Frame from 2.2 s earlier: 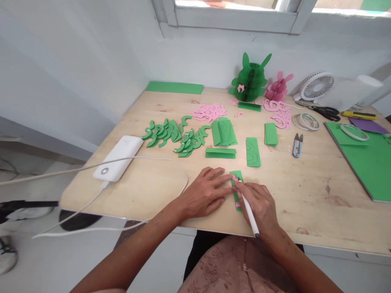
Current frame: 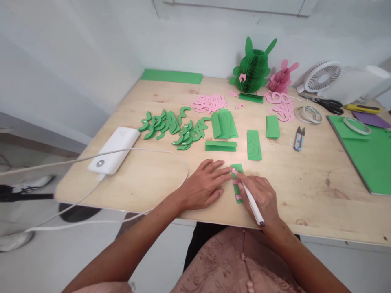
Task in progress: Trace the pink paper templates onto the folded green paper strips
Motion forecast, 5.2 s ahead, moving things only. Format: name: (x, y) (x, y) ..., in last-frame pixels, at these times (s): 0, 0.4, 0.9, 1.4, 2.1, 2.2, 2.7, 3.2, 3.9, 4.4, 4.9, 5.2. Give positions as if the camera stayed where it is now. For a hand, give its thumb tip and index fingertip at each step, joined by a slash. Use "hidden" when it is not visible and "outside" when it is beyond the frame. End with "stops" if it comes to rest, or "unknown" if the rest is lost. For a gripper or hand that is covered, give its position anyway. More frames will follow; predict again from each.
white pen with dark end: (252, 203) (252, 202) (253, 202) (253, 204) (253, 204) (253, 204) (253, 204) (253, 204) (253, 205) (253, 204) (268, 187) (264, 185)
right hand: (242, 184)/(234, 174) (241, 184)/(235, 174) (242, 185)/(234, 173) (241, 185)/(234, 174) (241, 185)/(234, 175) (241, 185)/(234, 175) (240, 185)/(235, 175) (240, 185)/(235, 175) (241, 185)/(233, 176) (241, 185)/(234, 175) (246, 181)/(242, 177) (243, 180)/(242, 182)

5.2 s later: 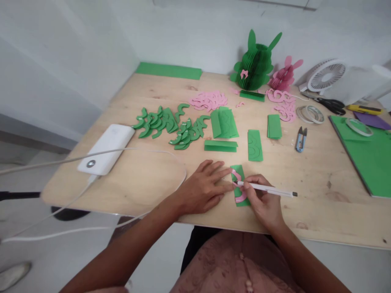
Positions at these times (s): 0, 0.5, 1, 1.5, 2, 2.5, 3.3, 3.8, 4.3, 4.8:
white pen with dark end: (266, 189) (264, 189) (264, 189) (263, 191) (264, 192) (265, 191) (256, 198) stops
right hand: (245, 183)/(244, 185) (243, 184)/(242, 186) (243, 184)/(242, 185) (243, 185)/(241, 186) (244, 185)/(243, 186) (246, 184)/(244, 185) (243, 186)/(236, 179) stops

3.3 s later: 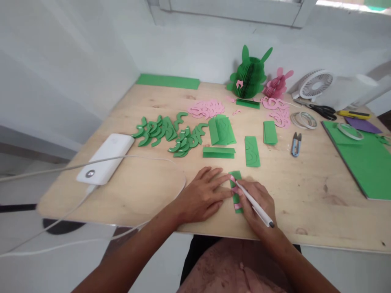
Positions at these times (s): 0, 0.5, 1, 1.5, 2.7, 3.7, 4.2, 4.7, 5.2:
white pen with dark end: (254, 203) (252, 205) (252, 205) (252, 205) (262, 206) (261, 218) (260, 218) (260, 223) (256, 222)
right hand: (241, 192)/(234, 185) (241, 192)/(233, 183) (241, 192)/(233, 185) (241, 192)/(234, 184) (249, 192)/(243, 183) (251, 200)/(244, 189) (250, 201)/(243, 190) (248, 202)/(241, 191) (247, 203)/(238, 191)

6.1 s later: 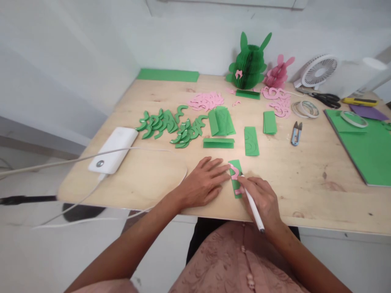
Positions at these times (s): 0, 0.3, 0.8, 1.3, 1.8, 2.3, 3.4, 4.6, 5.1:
white pen with dark end: (253, 206) (252, 206) (252, 207) (252, 207) (252, 207) (252, 208) (253, 189) (258, 178) (254, 180)
right hand: (245, 188)/(236, 178) (244, 189)/(236, 179) (244, 189)/(236, 178) (244, 190)/(235, 179) (243, 190)/(235, 179) (245, 190)/(234, 179) (241, 181)/(235, 173) (240, 173)/(237, 172) (238, 175)/(235, 173)

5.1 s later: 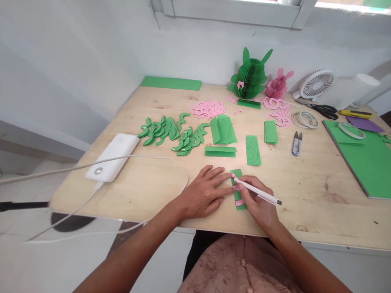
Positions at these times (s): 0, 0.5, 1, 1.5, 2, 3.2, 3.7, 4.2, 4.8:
white pen with dark end: (257, 190) (255, 192) (254, 193) (256, 195) (258, 196) (260, 200) (261, 201) (265, 198) (262, 190)
right hand: (240, 186)/(237, 183) (240, 186)/(235, 183) (240, 187)/(236, 183) (242, 189)/(236, 184) (244, 189)/(238, 186) (246, 192)/(240, 189) (246, 193)/(241, 190) (248, 191)/(244, 191) (243, 187)/(241, 190)

